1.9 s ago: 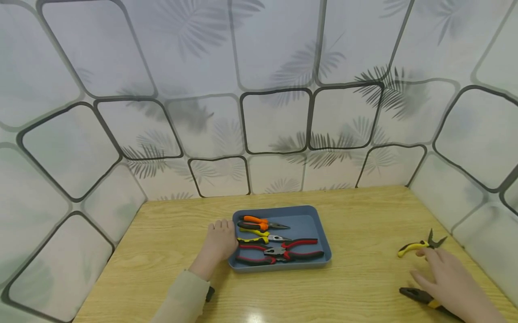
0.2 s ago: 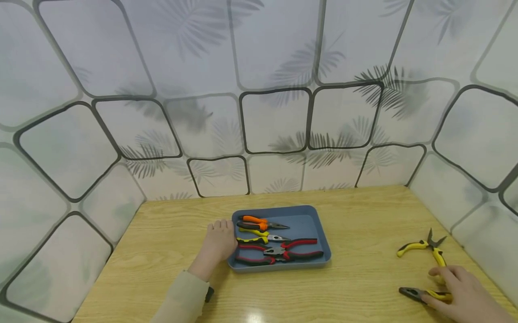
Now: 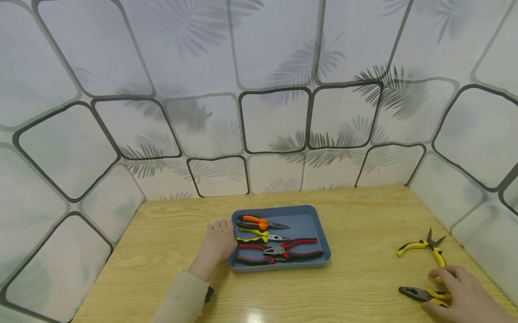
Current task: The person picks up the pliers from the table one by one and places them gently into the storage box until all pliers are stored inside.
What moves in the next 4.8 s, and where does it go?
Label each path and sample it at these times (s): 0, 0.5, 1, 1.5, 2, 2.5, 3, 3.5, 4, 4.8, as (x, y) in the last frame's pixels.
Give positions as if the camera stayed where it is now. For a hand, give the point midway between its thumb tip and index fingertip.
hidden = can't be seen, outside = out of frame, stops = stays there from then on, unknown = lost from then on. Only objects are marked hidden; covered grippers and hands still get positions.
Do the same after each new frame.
yellow and black combination pliers: (433, 298) (433, 298) (433, 298) (434, 298) (432, 295) (429, 289) (423, 281) (413, 272) (405, 266) (388, 257)
right hand: (423, 292) (424, 297) (427, 301) (435, 305) (432, 302) (430, 293) (425, 284) (417, 277) (407, 271) (388, 260)

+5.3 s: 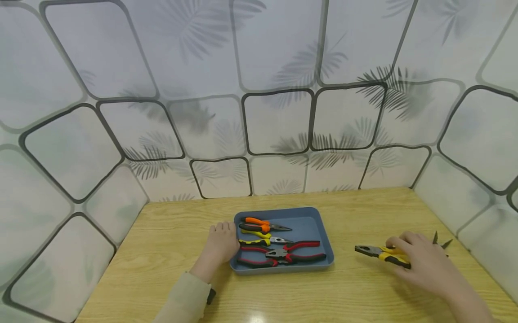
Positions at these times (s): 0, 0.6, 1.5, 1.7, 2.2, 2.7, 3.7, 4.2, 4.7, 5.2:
yellow and black combination pliers: (385, 254) (377, 247) (367, 243) (364, 243) (356, 241) (351, 241) (336, 236) (329, 235) (323, 234) (316, 234)
right hand: (384, 256) (378, 251) (369, 247) (366, 246) (358, 243) (353, 242) (339, 237) (332, 236) (327, 235) (321, 234)

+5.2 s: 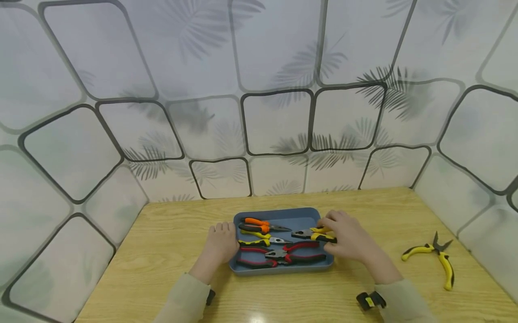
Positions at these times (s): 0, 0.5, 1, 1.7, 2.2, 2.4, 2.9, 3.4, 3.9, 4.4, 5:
yellow and black combination pliers: (316, 234) (308, 234) (302, 234) (295, 233) (290, 233) (289, 233) (287, 233) stops
right hand: (321, 235) (313, 235) (306, 234) (299, 233) (294, 233) (293, 233) (292, 233) (290, 233) (287, 229) (287, 228) (292, 227)

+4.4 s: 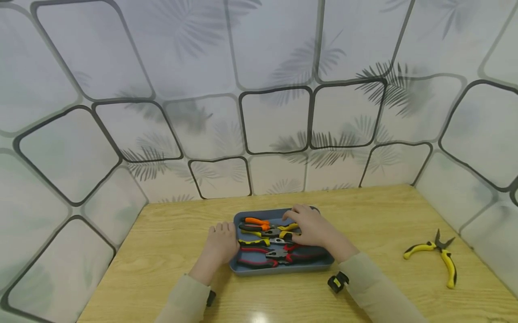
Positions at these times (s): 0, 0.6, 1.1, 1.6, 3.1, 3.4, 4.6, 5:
right hand: (287, 228) (292, 226) (299, 226) (306, 225) (330, 224) (334, 225) (353, 228) (358, 230)

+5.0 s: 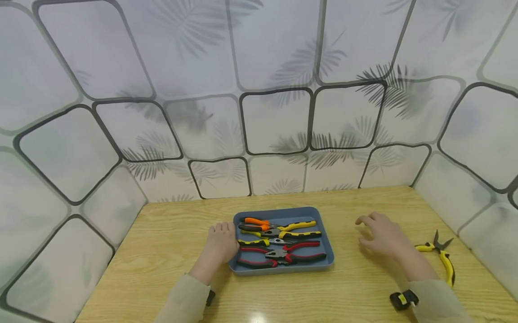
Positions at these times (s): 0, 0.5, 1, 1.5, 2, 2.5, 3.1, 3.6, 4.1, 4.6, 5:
right hand: (357, 231) (364, 232) (371, 234) (378, 234) (385, 236) (391, 237) (399, 238) (405, 240) (413, 239) stops

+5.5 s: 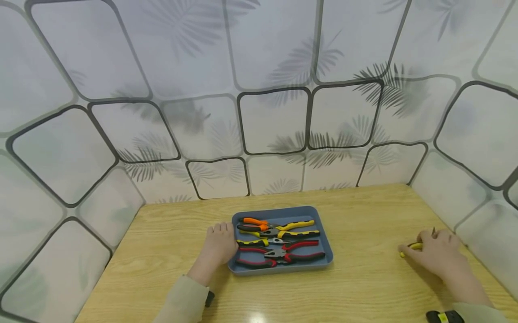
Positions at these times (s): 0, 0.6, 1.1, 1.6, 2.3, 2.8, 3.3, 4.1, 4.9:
yellow needle-nose pliers: (424, 244) (426, 245) (426, 246) (426, 245) (417, 244) (403, 239) (392, 232) (379, 228) (363, 221)
right hand: (409, 244) (408, 247) (412, 246) (412, 247) (405, 249) (393, 245) (384, 239) (369, 234) (356, 230)

